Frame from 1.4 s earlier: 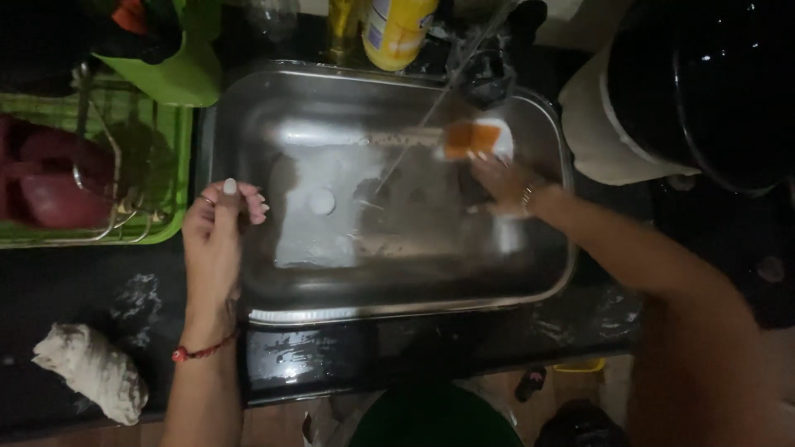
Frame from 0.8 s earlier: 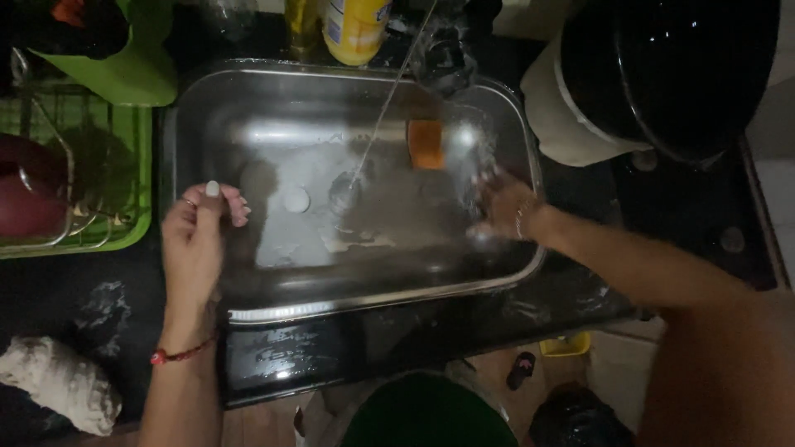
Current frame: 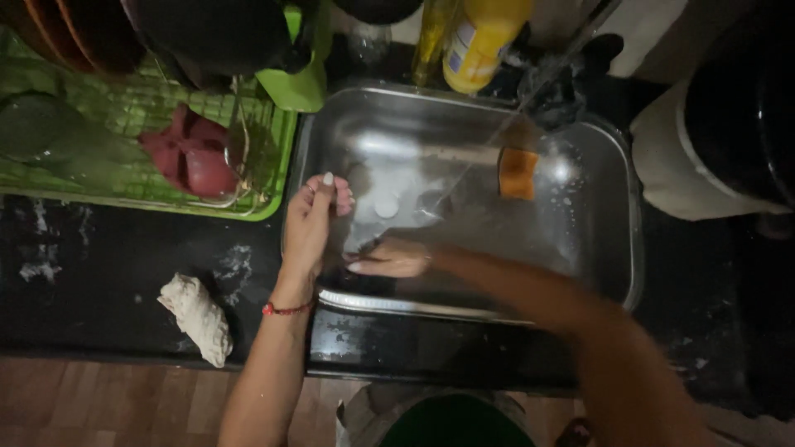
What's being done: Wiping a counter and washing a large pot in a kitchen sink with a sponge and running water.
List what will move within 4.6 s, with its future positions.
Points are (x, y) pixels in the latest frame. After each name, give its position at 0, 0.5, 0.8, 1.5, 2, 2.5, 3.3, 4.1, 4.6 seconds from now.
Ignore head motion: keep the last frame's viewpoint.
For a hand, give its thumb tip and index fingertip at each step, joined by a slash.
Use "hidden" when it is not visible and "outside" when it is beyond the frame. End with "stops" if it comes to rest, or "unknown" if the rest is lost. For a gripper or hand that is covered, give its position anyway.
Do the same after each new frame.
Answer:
orange and green sponge: (517, 173) (517, 173) (519, 170) (425, 175) (439, 185) (455, 164) (443, 126) (435, 164) (507, 201)
left hand: (326, 176)/(343, 185) (327, 176)/(346, 185) (326, 178)/(346, 188) (328, 174)/(346, 183) (328, 176)/(346, 185) (328, 178)/(347, 187) (330, 178)/(348, 191) (339, 179)/(355, 193) (343, 181)/(358, 192)
right hand: (354, 266)/(348, 263) (392, 203)/(400, 183) (469, 179)/(492, 156) (437, 163)/(437, 148) (429, 175)/(437, 180) (450, 178)/(457, 149) (441, 159)/(440, 133) (446, 174)/(437, 163) (497, 210)/(510, 193)

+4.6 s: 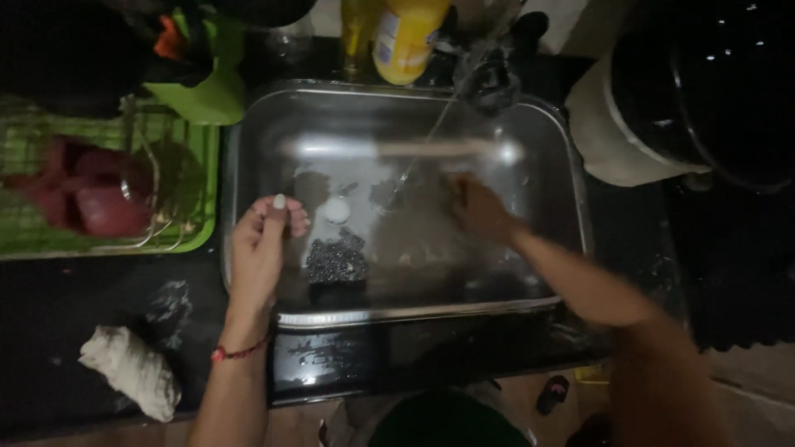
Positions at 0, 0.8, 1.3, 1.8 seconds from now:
orange and green sponge: (457, 192) (421, 241) (421, 241) hidden
dark faucet handle: (488, 82) (488, 82) (487, 85) (432, 165)
left hand: (276, 200)/(296, 209) (282, 205)/(303, 210) (284, 201)/(302, 204) (174, 253)/(211, 245)
right hand: (449, 203)/(460, 183) (462, 177)/(473, 171) (461, 75)/(472, 86) (341, 263)/(347, 253)

